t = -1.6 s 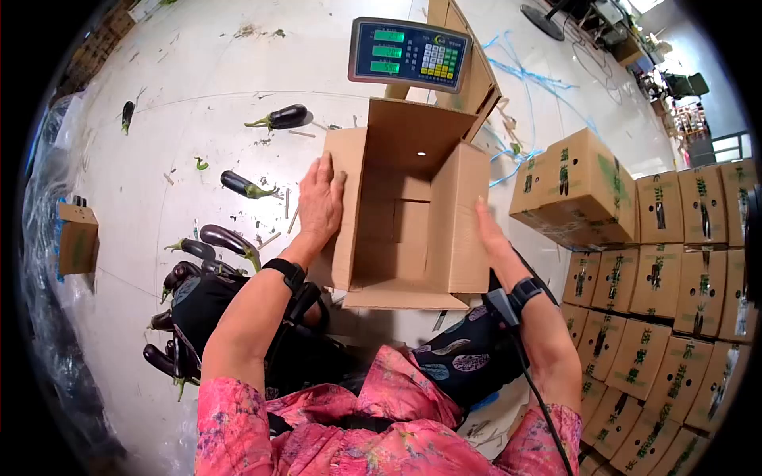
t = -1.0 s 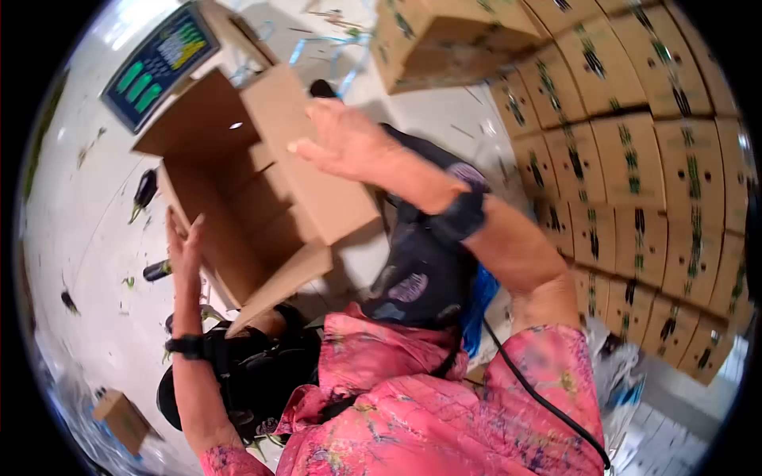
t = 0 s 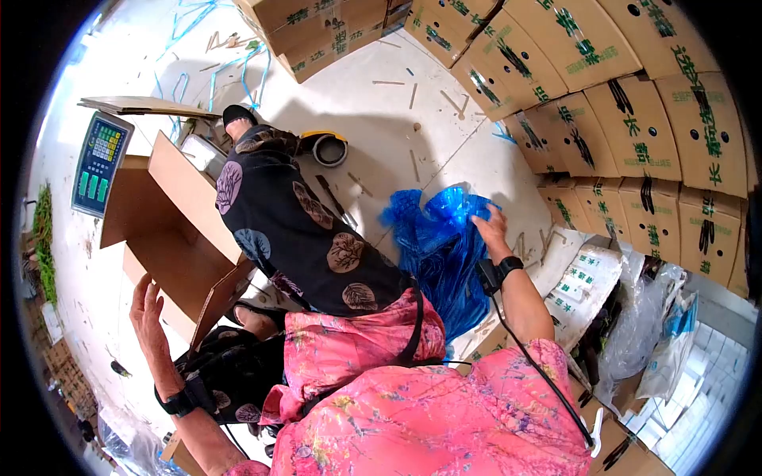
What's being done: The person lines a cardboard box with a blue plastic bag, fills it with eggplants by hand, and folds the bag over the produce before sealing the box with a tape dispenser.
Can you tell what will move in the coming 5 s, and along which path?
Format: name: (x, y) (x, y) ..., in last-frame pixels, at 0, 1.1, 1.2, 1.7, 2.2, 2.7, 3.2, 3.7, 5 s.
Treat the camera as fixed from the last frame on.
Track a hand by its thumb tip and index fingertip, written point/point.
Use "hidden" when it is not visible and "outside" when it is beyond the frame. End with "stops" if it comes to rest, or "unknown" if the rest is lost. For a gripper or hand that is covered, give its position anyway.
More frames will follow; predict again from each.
blue plastic bag: (458, 214) (443, 214) (445, 210) (336, 156) (160, 236) (162, 299) (173, 275) (175, 287) (161, 258)
left hand: (150, 285)/(148, 274) (165, 295)/(165, 281) (161, 293)/(159, 276) (385, 250)/(380, 183) (220, 343)/(226, 324) (125, 282)/(122, 260) (133, 247)/(137, 235) (148, 249)/(139, 202) (109, 252)/(121, 262)
right hand: (471, 216)/(486, 204) (438, 215)/(445, 215) (445, 208)/(451, 207) (335, 135)/(326, 102) (102, 86)/(102, 87) (109, 291)/(110, 280) (191, 254)/(188, 258) (147, 221)/(145, 226) (188, 173)/(188, 170)

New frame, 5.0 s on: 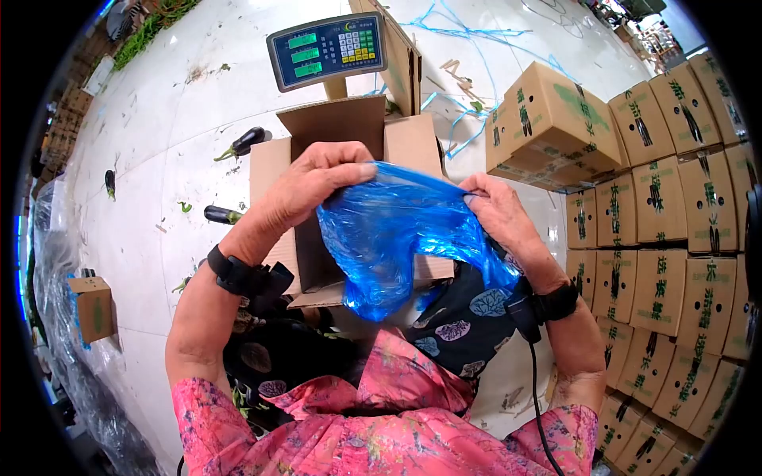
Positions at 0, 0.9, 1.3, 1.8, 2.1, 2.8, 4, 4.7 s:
blue plastic bag: (393, 226) (354, 203) (358, 222) (364, 222) (365, 214) (357, 210) (335, 163) (349, 143)
left hand: (374, 167)/(365, 187) (329, 104)/(333, 117) (339, 118)/(332, 138) (349, 129)/(341, 142) (346, 137)/(337, 115) (342, 145)/(352, 155) (249, 121)/(248, 131) (263, 107)/(258, 116)
right hand: (467, 199)/(460, 192) (450, 247)/(448, 221) (455, 300)/(459, 231) (395, 161)/(395, 155) (410, 146)/(404, 141) (423, 167)/(428, 165) (424, 118)/(423, 126) (445, 94)/(442, 99)

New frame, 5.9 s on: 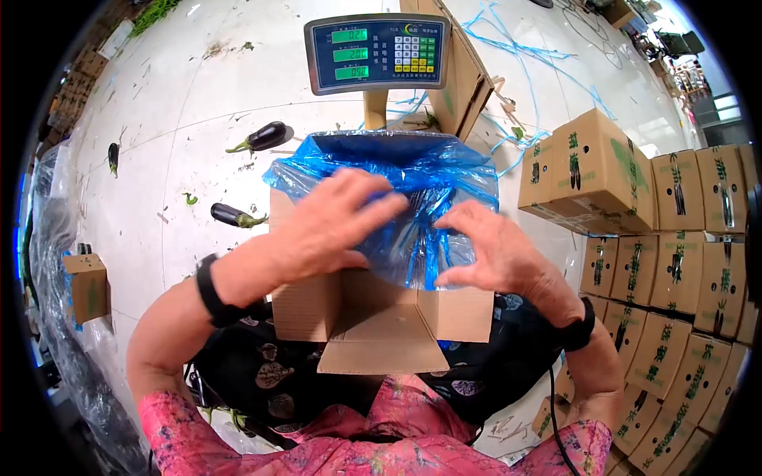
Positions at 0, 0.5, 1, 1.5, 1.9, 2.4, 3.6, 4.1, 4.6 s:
blue plastic bag: (399, 196) (401, 209) (389, 261) (380, 298) (386, 306) (357, 246) stops
bundle of blue plastic bags: hidden hidden hidden hidden hidden hidden hidden (311, 452) (339, 450)
left hand: (360, 258)/(404, 201) (362, 249)/(383, 219) (281, 329)/(289, 325) (293, 395)/(302, 386) (284, 395)/(283, 391) (293, 419)/(301, 401) (261, 321)/(261, 300) (315, 435)/(319, 435) (341, 423)/(325, 422)
right hand: (447, 277)/(444, 223) (467, 251)/(466, 242) (516, 322)/(514, 316) (524, 358)/(519, 360) (534, 375)/(530, 374) (510, 327)/(502, 314) (441, 266)/(452, 239) (455, 263)/(478, 235) (457, 294)/(462, 276)

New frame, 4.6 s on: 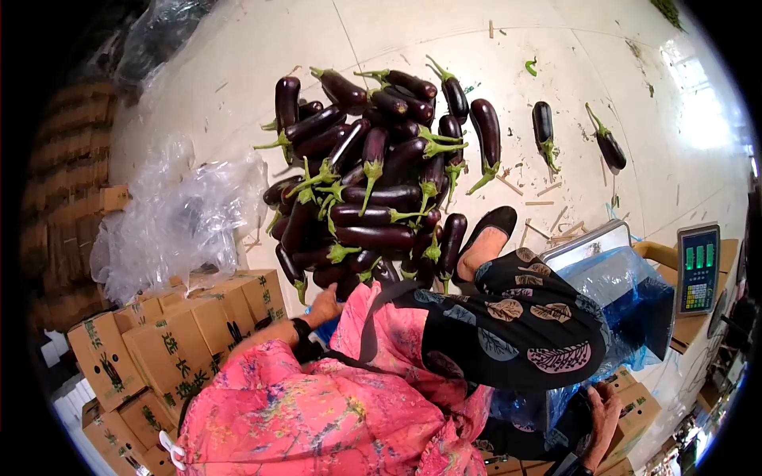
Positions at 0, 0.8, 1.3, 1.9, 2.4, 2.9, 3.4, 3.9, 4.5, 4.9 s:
bundle of blue plastic bags: (330, 327) (375, 285) (419, 243) (376, 261) (376, 258) (328, 321) stops
large purple eggplant: (375, 237) (388, 198) (405, 113) (404, 123) stops
glossy dark eggplant: (451, 244) (451, 244) (451, 244) (451, 244) (451, 244) (451, 244) (451, 244) (487, 226) (534, 239) (534, 239)
plump purple eggplant: hidden hidden (444, 234) (444, 234) (444, 234) (444, 234) (444, 234) (471, 212) (524, 203) (524, 203)
purple eggplant: hidden hidden hidden (400, 239) (400, 239) (400, 239) (416, 245) (438, 217) (482, 197) (479, 199)
long curved purple eggplant: (486, 133) (486, 133) (513, 121) stops
small dark eggplant: (455, 98) (455, 98) (475, 74) (498, 40) stops
pile of purple eggplants: (357, 173) (363, 171) (368, 137) (362, 147) stops
left hand: (348, 305)/(335, 284) (388, 257)/(378, 246) (454, 181)/(441, 166) (350, 306)/(348, 300) (381, 267)/(370, 255) (349, 286)/(343, 273) (428, 284)/(404, 226) (449, 242)/(429, 193) (481, 182)/(476, 168) (459, 203)/(457, 184)
right hand: (591, 392)/(597, 387) (590, 385)/(597, 377) (593, 389)/(599, 382) (589, 388)/(597, 378) (585, 388)/(590, 379) (582, 385)/(589, 374) (582, 384)/(589, 371) (589, 373)/(597, 361) (602, 359)/(611, 344) (594, 338)/(600, 326)

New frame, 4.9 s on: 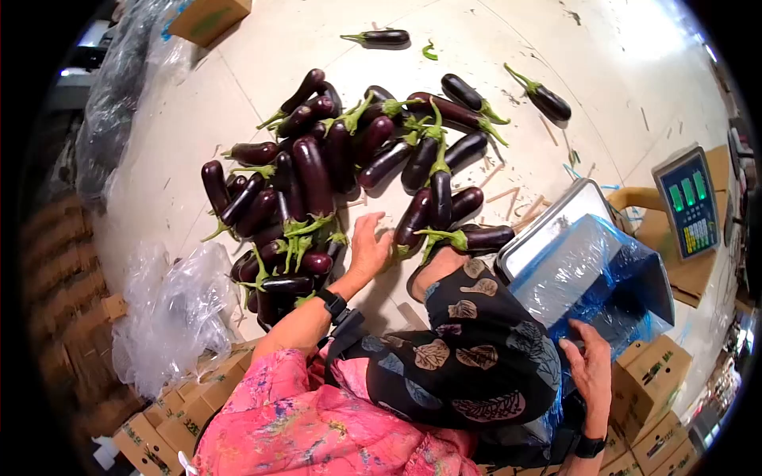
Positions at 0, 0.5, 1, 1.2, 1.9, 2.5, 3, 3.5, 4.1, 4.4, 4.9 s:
open cardboard box: (589, 297) (589, 297) (589, 297) (589, 297) (589, 297) (589, 297) (589, 297) (589, 297) (589, 297) (586, 334) (586, 330)
blue plastic bag: (589, 297) (587, 301) (566, 322) stops
large purple eggplant: (312, 175) (313, 167) (367, 138) (625, 199) hidden hidden hidden hidden hidden hidden hidden
dark purple eggplant: (339, 157) (339, 157) (339, 157) (339, 157) (339, 157) (360, 160) (637, 328) (568, 294) stops
reddish purple eggplant: hidden hidden hidden hidden (330, 191) (330, 191) (330, 191) (330, 191) (387, 229) (546, 303) (554, 355)
left hand: (388, 235)/(381, 215) (340, 199)/(305, 170) (341, 167)/(374, 149) (642, 273)/(629, 176) (355, 248)/(353, 237) (370, 181)/(353, 151) (614, 323)/(658, 346) (393, 211)/(389, 204) (395, 256)/(397, 233) (549, 307)/(614, 294) (556, 358)/(561, 359)
right hand: (565, 344)/(573, 325) (540, 316)/(541, 304) (560, 328)/(563, 326) (670, 347)/(664, 286) (554, 278)/(554, 269) (555, 310)/(549, 316) (661, 345)/(638, 297) (551, 299)/(567, 288) (596, 326)/(607, 312) (614, 334)/(647, 323) (611, 337)/(643, 323)

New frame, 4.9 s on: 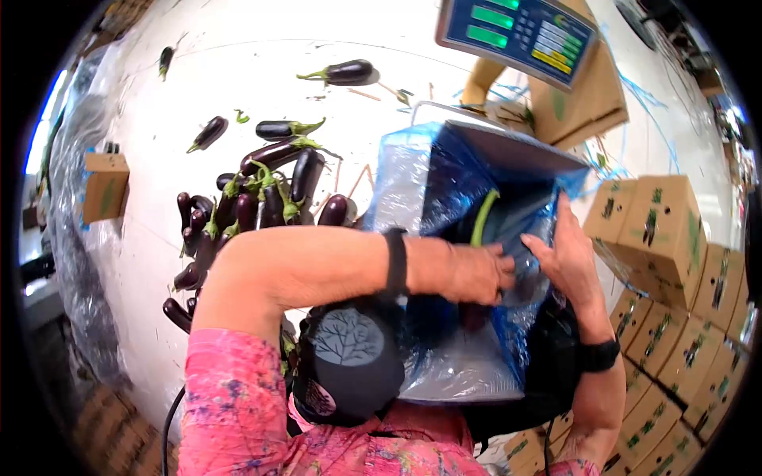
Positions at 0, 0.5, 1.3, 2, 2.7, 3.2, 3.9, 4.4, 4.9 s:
reddish purple eggplant: (474, 297) (453, 300) (476, 292) (445, 278) stops
glossy dark eggplant: (355, 231) (355, 231) (355, 231) (355, 231) (350, 259) (474, 305) (478, 271) (465, 290) (465, 290)
plump purple eggplant: (333, 214) (333, 214) (333, 214) (333, 214) (333, 214) (333, 214) (339, 222) (300, 211) (497, 309)
left hand: (477, 300)/(488, 296) (460, 321)/(462, 309) (461, 286)/(486, 293) (337, 254)/(329, 229) (296, 291)/(304, 237) (293, 219)/(299, 208) (335, 241)/(321, 226) (283, 244)/(271, 190) (306, 202)/(310, 157)
right hand: (531, 237)/(566, 191) (538, 228)/(564, 196) (534, 249)/(536, 220) (500, 255)/(501, 231) (377, 301)/(332, 230) (474, 288)/(482, 267) (448, 274)/(468, 254) (456, 252)/(465, 246) (503, 296)/(490, 262)

